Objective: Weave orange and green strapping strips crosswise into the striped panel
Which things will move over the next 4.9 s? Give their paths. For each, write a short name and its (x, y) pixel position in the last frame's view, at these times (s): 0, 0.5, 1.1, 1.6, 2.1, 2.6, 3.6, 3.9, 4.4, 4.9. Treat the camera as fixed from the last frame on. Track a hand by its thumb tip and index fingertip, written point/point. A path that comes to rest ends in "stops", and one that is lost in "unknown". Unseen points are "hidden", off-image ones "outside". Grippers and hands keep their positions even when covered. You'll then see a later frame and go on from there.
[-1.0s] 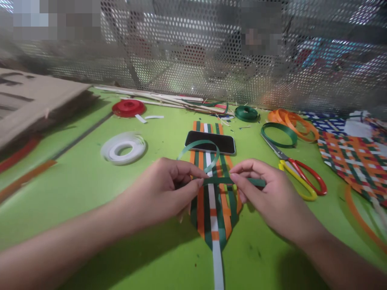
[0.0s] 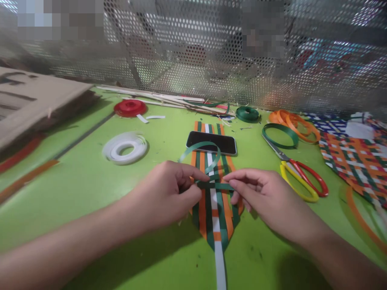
long green strapping strip: (189, 150) (184, 152) (183, 156) (180, 157) (178, 159) (179, 160) (177, 160) (178, 160) (176, 159) (174, 158)
left hand: (199, 194)/(211, 190) (210, 199)/(218, 198) (207, 197)/(213, 203) (207, 200)/(208, 209) (206, 199)/(209, 206) (207, 198)/(209, 205) (207, 195)/(210, 201) (206, 196)/(209, 202) (207, 193)/(216, 197) (204, 190)/(210, 192)
right hand: (229, 180)/(223, 181) (222, 188)/(220, 189) (239, 177)/(231, 179) (236, 178)/(229, 177) (230, 187)/(221, 190) (229, 185)/(221, 190) (229, 182)/(223, 186) (228, 184)/(222, 186) (238, 180)/(230, 179) (235, 187)/(225, 184)

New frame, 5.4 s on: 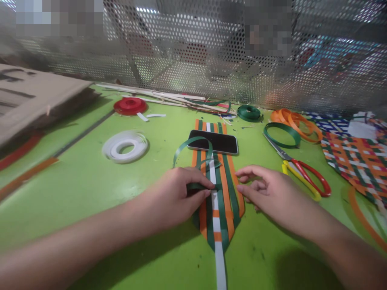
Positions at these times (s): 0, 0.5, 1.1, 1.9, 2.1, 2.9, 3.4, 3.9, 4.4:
long green strapping strip: (175, 159) (177, 162) (204, 195) (249, 184) (250, 182) (244, 168) (214, 175) (215, 184) (216, 190)
left hand: (209, 191)/(216, 192) (210, 192)/(221, 194) (202, 165)/(204, 168) (181, 154)/(193, 145) (180, 152)/(193, 144) (188, 146)/(190, 143) (193, 155)/(194, 144) (177, 168)/(185, 163) (178, 181)/(201, 176)
right hand: (235, 185)/(235, 177) (235, 185)/(231, 184) (258, 174)/(262, 183) (319, 152)/(312, 150) (326, 148)/(324, 144) (335, 137)/(337, 133) (221, 191)/(218, 177) (222, 193)/(219, 183) (222, 194)/(217, 193)

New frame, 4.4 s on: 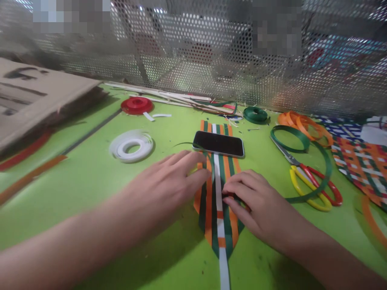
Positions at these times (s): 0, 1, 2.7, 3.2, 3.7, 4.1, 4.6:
long green strapping strip: (221, 193) (222, 200) (218, 211) stops
left hand: (183, 183)/(207, 178) (204, 235)/(207, 209) (203, 217)/(206, 217) (204, 234)/(214, 218) (209, 238)/(218, 207) (212, 237)/(219, 208) (214, 242)/(213, 215)
right hand: (228, 197)/(222, 196) (229, 230)/(223, 202) (227, 258)/(219, 221) (231, 250)/(219, 219) (229, 253)/(219, 223) stops

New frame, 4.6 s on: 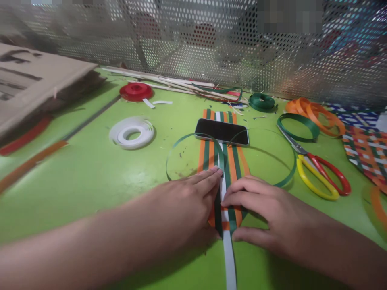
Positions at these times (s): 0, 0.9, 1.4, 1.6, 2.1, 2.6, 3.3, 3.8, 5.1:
long green strapping strip: (220, 198) (220, 198) (229, 195) (229, 194) (228, 196) (222, 197) stops
left hand: (216, 227)/(215, 203) (213, 219)/(217, 196) (216, 216)/(217, 197) (213, 213)/(217, 197) (215, 216)/(216, 199) (214, 217)/(218, 198) (212, 219)/(216, 198) (212, 219)/(215, 200) (216, 193)/(217, 161)
right hand: (230, 235)/(221, 211) (230, 236)/(224, 217) (228, 210)/(225, 191) (229, 212)/(228, 192) (228, 209)/(221, 198) (227, 209)/(217, 205) (229, 213)/(222, 210) (228, 214)/(223, 214) (228, 210)/(219, 208)

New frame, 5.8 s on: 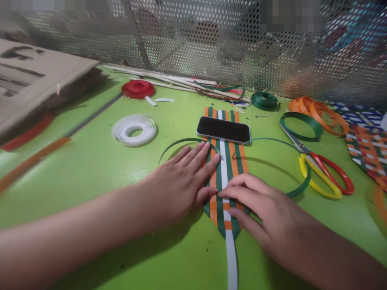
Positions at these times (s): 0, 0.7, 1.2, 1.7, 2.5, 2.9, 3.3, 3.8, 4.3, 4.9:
long green strapping strip: (221, 195) (221, 200) (222, 199) (230, 197) (231, 198) (232, 198) (233, 199) (234, 200) (234, 199) (238, 200)
left hand: (216, 190)/(218, 159) (212, 186)/(222, 158) (212, 185)/(222, 159) (212, 186)/(223, 158) (216, 187)/(228, 167) (210, 195)/(234, 183) (227, 210)/(236, 175) (230, 212)/(241, 181) (230, 212)/(240, 183) (230, 213)/(244, 182)
right hand: (229, 207)/(217, 205) (237, 209)/(207, 198) (232, 206)/(210, 198) (247, 202)/(239, 194) (242, 207)/(237, 200) (243, 207)/(231, 197) (242, 209)/(236, 200) (241, 206)/(242, 201) (239, 206)/(241, 201) (246, 204)/(243, 191)

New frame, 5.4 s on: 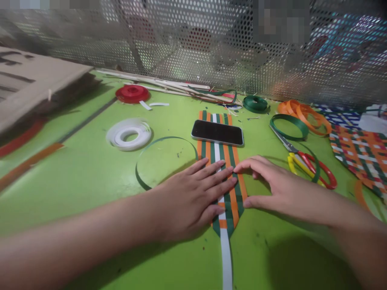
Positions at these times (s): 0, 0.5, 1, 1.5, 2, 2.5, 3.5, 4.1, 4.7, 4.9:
left hand: (226, 210)/(237, 180) (227, 212)/(240, 181) (231, 219)/(248, 191) (231, 220)/(249, 193) (231, 220)/(249, 193) (230, 220)/(249, 193) (229, 222)/(254, 198) (230, 221)/(253, 196) unknown
right hand: (241, 202)/(235, 170) (241, 200)/(236, 163) (242, 201)/(234, 164) (240, 174)/(236, 149) (231, 144)/(221, 133) (253, 144)/(239, 136) (262, 199)/(243, 174) (249, 190)/(239, 158) (251, 192)/(251, 187) (253, 192)/(250, 196)

